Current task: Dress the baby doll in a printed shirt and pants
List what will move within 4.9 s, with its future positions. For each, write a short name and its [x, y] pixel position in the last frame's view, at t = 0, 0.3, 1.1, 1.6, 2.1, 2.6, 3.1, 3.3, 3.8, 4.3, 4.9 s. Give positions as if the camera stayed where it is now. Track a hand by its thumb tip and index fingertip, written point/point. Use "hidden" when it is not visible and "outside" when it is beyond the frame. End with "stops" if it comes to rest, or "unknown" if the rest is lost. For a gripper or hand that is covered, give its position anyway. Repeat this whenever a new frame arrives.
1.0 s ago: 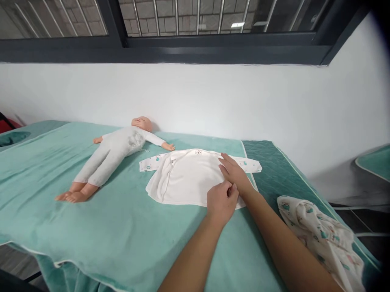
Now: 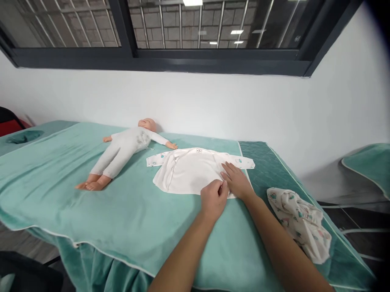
white printed baby shirt: [196, 172] [198, 175] [188, 171] [204, 172] [209, 174] [208, 174] [202, 174] stops
left hand: [224, 183]/[223, 193] [175, 190]/[178, 192] [151, 173]/[151, 175] [188, 188]/[197, 185] [189, 183]/[189, 185] [191, 186]/[191, 187] [157, 182]/[154, 175] [156, 184]/[155, 177] [159, 181]/[158, 176] [155, 185]/[155, 174] [160, 186]/[166, 177]
right hand: [222, 173]/[221, 164] [229, 196]/[227, 183] [170, 156]/[169, 153] [181, 160]/[186, 156] [199, 157]/[196, 155] [196, 159]/[199, 159] [175, 163]/[174, 157] [172, 167]/[174, 158] [177, 161]/[179, 156] [170, 162]/[174, 154] [170, 163]/[175, 155]

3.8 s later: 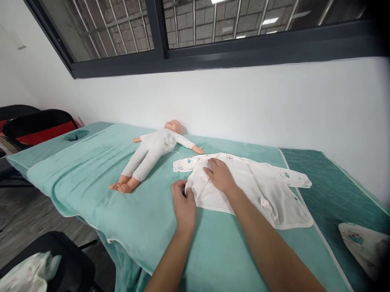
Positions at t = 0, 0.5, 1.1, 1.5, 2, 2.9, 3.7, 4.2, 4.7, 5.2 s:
baby doll with white cloth body: [158, 142] [158, 142] [158, 142] [158, 142] [158, 142] [158, 142] [158, 142] [158, 142] [162, 141] [240, 164]
white printed baby shirt: [241, 187] [237, 186] [239, 186] [240, 187] [232, 186] stops
left hand: [188, 189]/[187, 183] [183, 193]/[184, 181] [189, 194]/[196, 186] [181, 168]/[183, 166] [183, 172]/[183, 170] [199, 202]/[200, 202] [193, 199]/[195, 201] [133, 154]/[132, 152] [147, 144]/[156, 148] [227, 171]/[228, 165]
right hand: [206, 167]/[207, 160] [198, 167]/[202, 158] [198, 169]/[202, 159] [195, 172]/[198, 160] [196, 170]/[199, 159] [235, 207]/[235, 206] [248, 203]/[253, 216] [179, 134]/[187, 130] [167, 126]/[170, 124] [243, 134]/[243, 128]

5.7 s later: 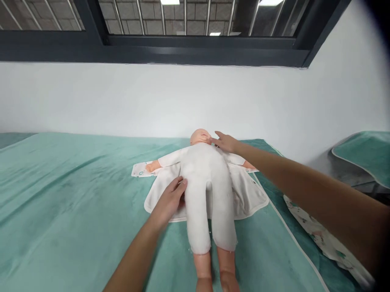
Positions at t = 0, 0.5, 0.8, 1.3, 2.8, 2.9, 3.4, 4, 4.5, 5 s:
baby doll with white cloth body: [205, 170] [202, 173] [208, 176] [220, 180] [216, 174] [211, 173] [198, 175] stops
white printed baby shirt: [206, 191] [198, 193] [193, 193] [196, 192] [212, 190] [212, 190] [221, 188] [221, 189] [224, 183] [224, 183]
left hand: [186, 179]/[188, 177] [175, 175]/[177, 170] [168, 170]/[171, 170] [158, 167]/[158, 168] [175, 163]/[172, 167] [179, 157]/[176, 162] [196, 154]/[195, 157] [205, 184]/[205, 173] [222, 190]/[215, 171] [244, 167]/[245, 166]

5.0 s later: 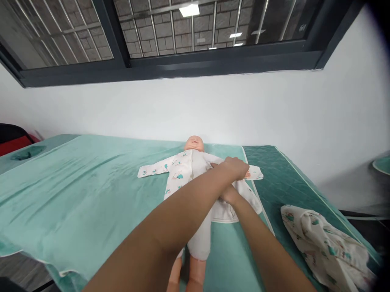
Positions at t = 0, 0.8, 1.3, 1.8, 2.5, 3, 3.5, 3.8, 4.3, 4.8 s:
white printed baby shirt: [201, 180] [214, 187] hidden hidden [193, 179] [192, 177] [187, 178] stops
left hand: [238, 173]/[241, 173] [224, 165]/[229, 160] [217, 165]/[220, 164] [218, 167]/[220, 165] [212, 146]/[209, 150] [192, 146]/[194, 145] [164, 197]/[166, 191] [168, 212]/[169, 195] [161, 210]/[164, 204] [160, 213]/[160, 211]
right hand: [206, 177]/[203, 166] [230, 173]/[237, 172] unknown

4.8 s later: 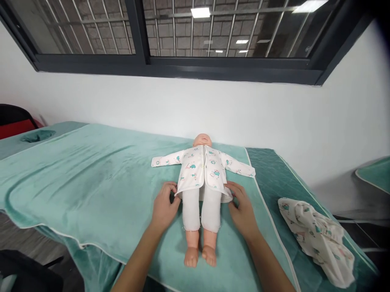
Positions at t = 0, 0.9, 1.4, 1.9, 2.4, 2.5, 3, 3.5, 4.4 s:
baby doll with white cloth body: [203, 171] [204, 168] [210, 164] stops
white printed baby shirt: [204, 169] [205, 167] [211, 164] stops
left hand: [176, 195]/[176, 194] [190, 157]/[192, 158] [188, 152]/[192, 154] [172, 152]/[173, 151] [166, 150]/[166, 150] [164, 150]/[164, 150] [159, 151]/[158, 151] [163, 155]/[161, 150] [170, 157]/[174, 154]
right hand: [231, 200]/[225, 186] [224, 164]/[225, 161] [232, 162]/[231, 159] [257, 166]/[255, 162] [260, 167]/[260, 163] [259, 167]/[260, 162] [259, 165]/[268, 161] [244, 165]/[251, 157] [209, 144]/[212, 149]

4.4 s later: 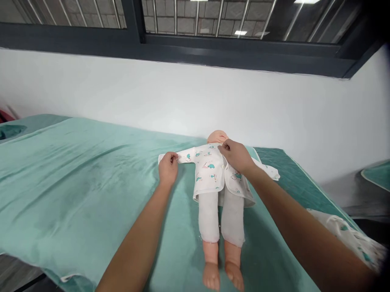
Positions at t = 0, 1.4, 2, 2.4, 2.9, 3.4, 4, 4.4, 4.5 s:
left hand: [173, 160]/[178, 157] [201, 202]/[207, 184] [200, 176]/[202, 175] [179, 172]/[183, 168] [175, 175]/[179, 177] [178, 181]/[177, 189] [188, 185]/[190, 178] [191, 189]/[193, 177] [191, 188]/[192, 177]
right hand: [223, 146]/[226, 151] [245, 200]/[241, 193] [247, 195]/[245, 193] [276, 193]/[271, 194] [284, 199]/[284, 205] [267, 198]/[269, 193] [261, 197]/[257, 184] [263, 196]/[261, 187] [265, 198]/[261, 188]

